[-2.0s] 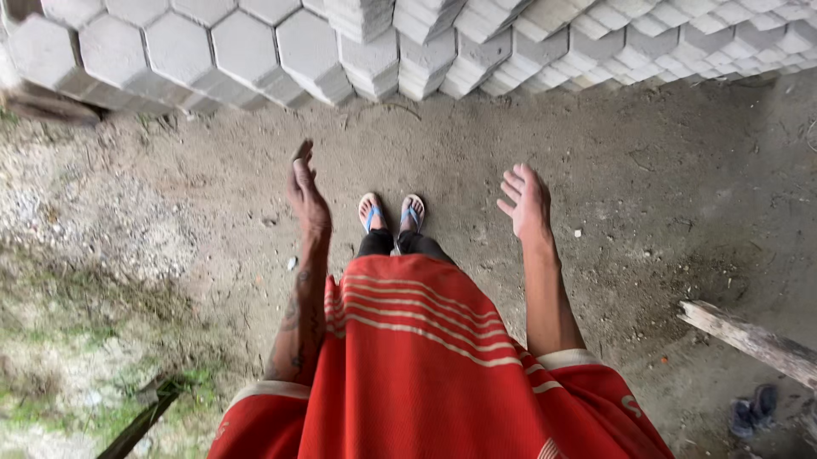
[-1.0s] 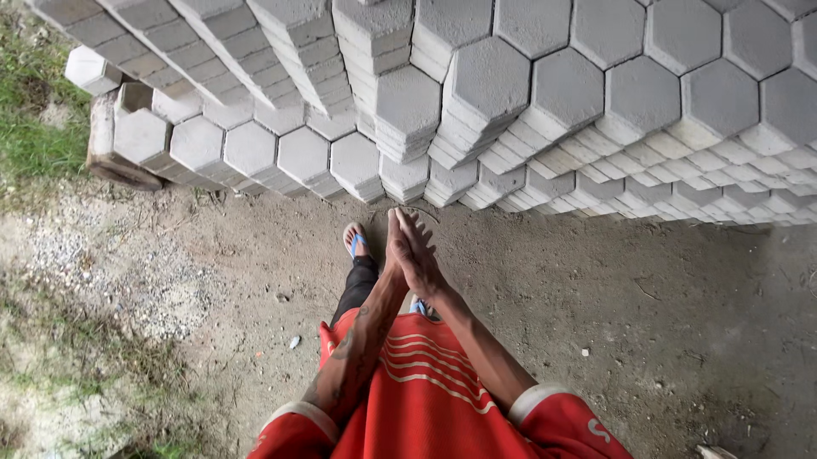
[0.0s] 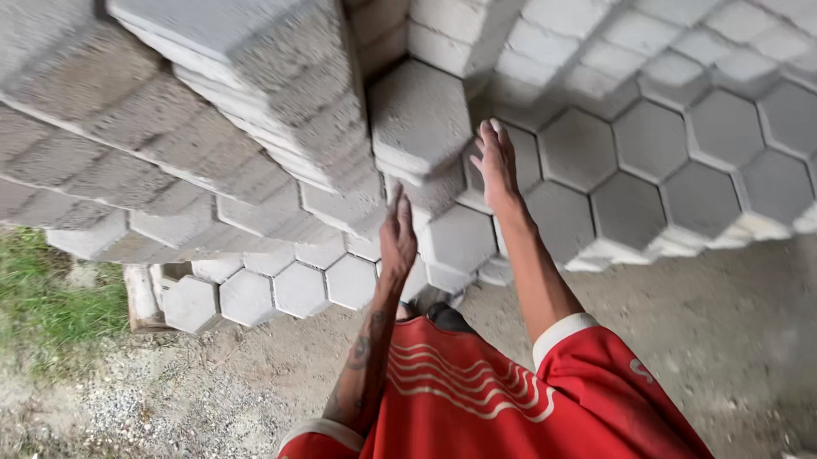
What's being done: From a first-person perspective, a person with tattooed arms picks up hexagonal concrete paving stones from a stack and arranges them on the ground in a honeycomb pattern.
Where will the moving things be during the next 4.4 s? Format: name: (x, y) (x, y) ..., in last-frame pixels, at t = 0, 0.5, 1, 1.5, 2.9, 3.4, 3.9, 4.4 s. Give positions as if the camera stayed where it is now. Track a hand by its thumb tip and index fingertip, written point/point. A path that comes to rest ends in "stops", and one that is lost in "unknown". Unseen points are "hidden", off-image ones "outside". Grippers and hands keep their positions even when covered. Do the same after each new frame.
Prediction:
gray hexagonal concrete pavers: (419, 112) (428, 147) (428, 150) (481, 235) (469, 244) (471, 234) (480, 225) (480, 225)
gray hexagonal concrete pavers: hidden hidden hidden (416, 134) (416, 134) (416, 134) (416, 134) (426, 166)
left hand: (405, 199)/(399, 180) (409, 175)/(379, 160) (403, 172)/(382, 155) (448, 258)/(433, 228) (440, 271)/(438, 264) (436, 259)/(437, 257) (408, 235)/(413, 232) (387, 212)/(381, 203)
right hand: (485, 121)/(494, 122) (475, 175)/(477, 170) (471, 152)/(476, 147) (516, 256)/(523, 241) (493, 262)/(495, 268) (490, 256)/(494, 259) (469, 167)/(480, 159) (442, 203)/(442, 211)

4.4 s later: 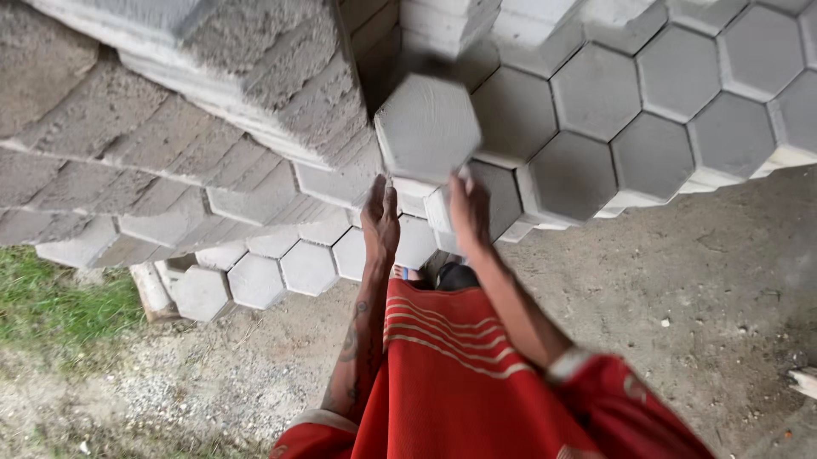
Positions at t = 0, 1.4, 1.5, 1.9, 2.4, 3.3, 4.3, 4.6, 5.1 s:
gray hexagonal concrete pavers: (428, 128) (448, 162) (450, 166) (452, 166) (483, 234) (498, 228) (492, 198) stops
left hand: (391, 186)/(382, 175) (428, 195)/(395, 162) (433, 209)/(399, 176) (423, 191)/(401, 153) (457, 252)/(436, 219) (465, 228)/(468, 243) (465, 212)/(456, 195) (482, 220)/(473, 195) (481, 212)/(461, 206)
right hand: (451, 171)/(450, 177) (487, 172)/(513, 156) (486, 176)/(509, 150) (487, 179)/(510, 150) (516, 244)/(538, 228) (523, 251)/(521, 250) (525, 222)/(518, 224) (555, 208)/(557, 210) (550, 202)/(537, 197)

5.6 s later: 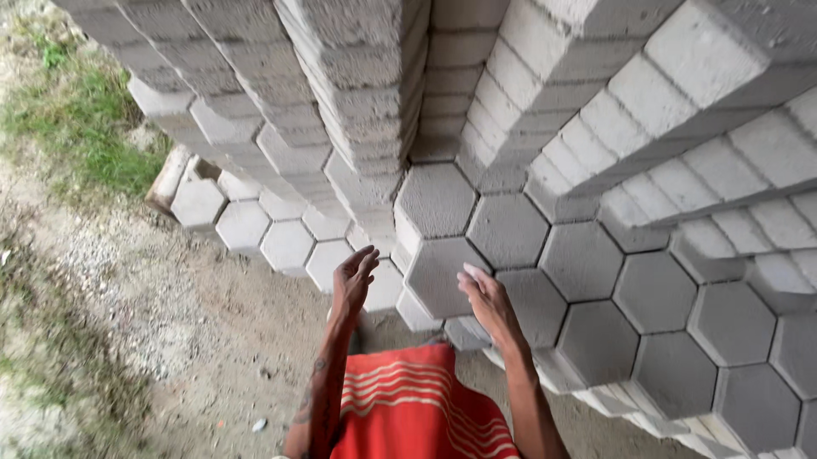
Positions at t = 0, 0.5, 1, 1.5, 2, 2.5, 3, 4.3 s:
gray hexagonal concrete pavers: outside outside outside outside outside outside outside (319, 279)
left hand: (378, 253)/(374, 248) (292, 125)/(309, 113) (234, 33)/outside (211, 4)/outside (217, 12)/outside (201, 16)/outside (222, 12)/outside (297, 274)/(308, 253)
right hand: (458, 277)/(465, 269) (369, 200)/(394, 194) outside (257, 34)/(335, 26) (331, 16)/(392, 30) (289, 4)/(365, 19) outside (331, 292)/(349, 302)

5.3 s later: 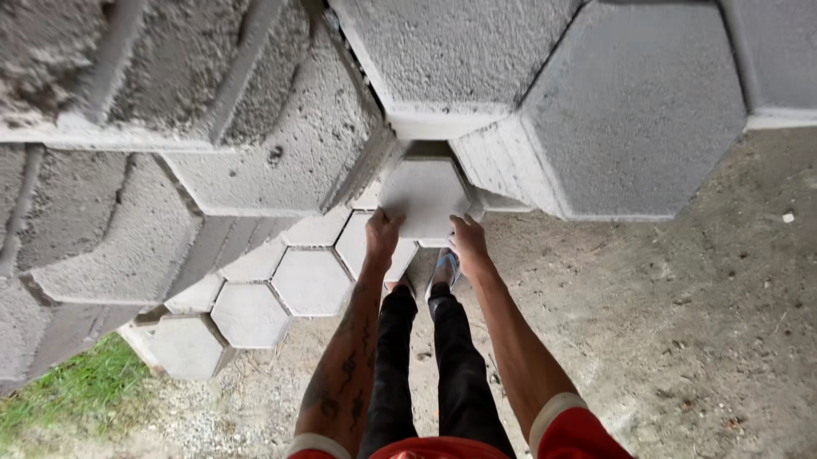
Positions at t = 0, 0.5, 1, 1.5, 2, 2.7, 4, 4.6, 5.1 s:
gray hexagonal concrete pavers: (425, 198) (422, 184) stops
gray hexagonal concrete pavers: hidden hidden hidden hidden hidden hidden hidden outside (438, 312)
left hand: (401, 219)/(394, 211) (391, 205)/(381, 191) (357, 304)/(327, 283) unknown
right hand: (450, 211)/(465, 214) (453, 207)/(462, 204) (458, 282)/(451, 264) unknown

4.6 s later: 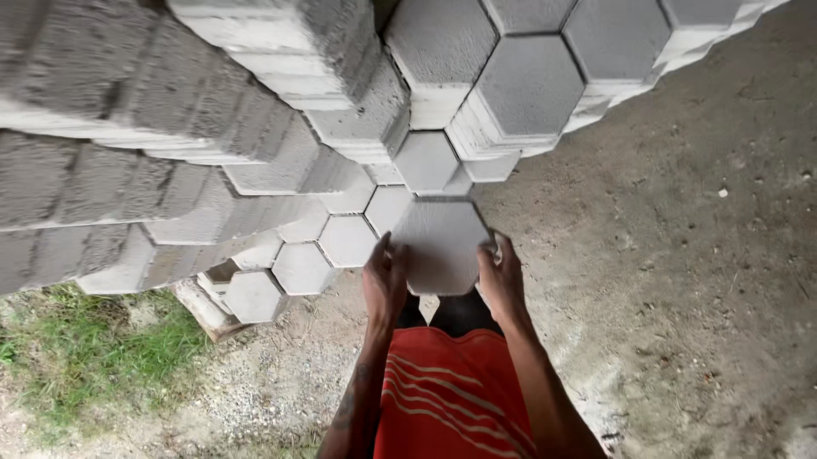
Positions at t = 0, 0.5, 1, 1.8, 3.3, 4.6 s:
gray hexagonal concrete pavers: (440, 246) (440, 218) (431, 168) (427, 155) stops
left hand: (402, 250)/(391, 238) (419, 217)/(409, 208) (409, 172)/(399, 163) (401, 171)/(405, 174) (214, 136)/(195, 91) (267, 58)/(217, 64)
right hand: (481, 245)/(491, 228) (466, 216)/(473, 210) (453, 169)/(463, 159) (450, 172)/(448, 173) outside outside

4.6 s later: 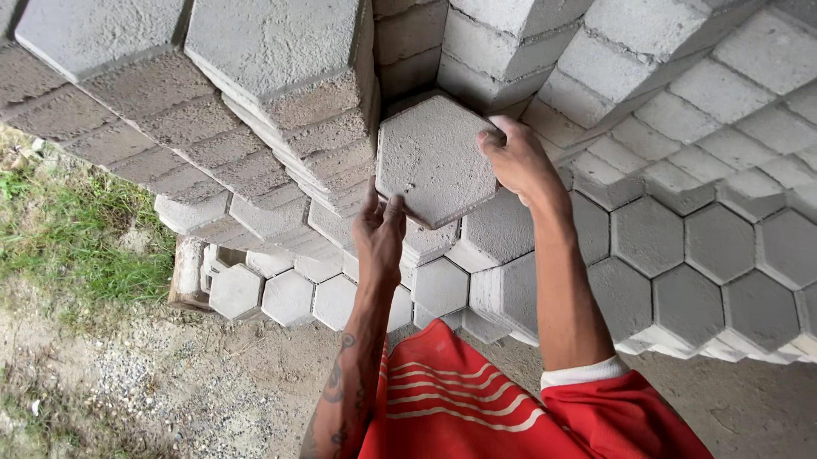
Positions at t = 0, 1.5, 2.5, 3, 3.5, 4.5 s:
gray hexagonal concrete pavers: (437, 159) (426, 321) (445, 287) stops
gray hexagonal concrete pavers: hidden hidden hidden hidden (417, 144) (438, 180)
left hand: (402, 194)/(374, 175) (406, 302)/(403, 293) (428, 285)/(423, 272) (425, 283)/(423, 281) (405, 291)/(404, 290) (361, 216)/(361, 192)
right hand: (481, 133)/(484, 116) (455, 326)/(458, 332) (463, 300)/(462, 305) (464, 309)/(458, 311) (456, 322)/(454, 315) (399, 238)/(429, 232)

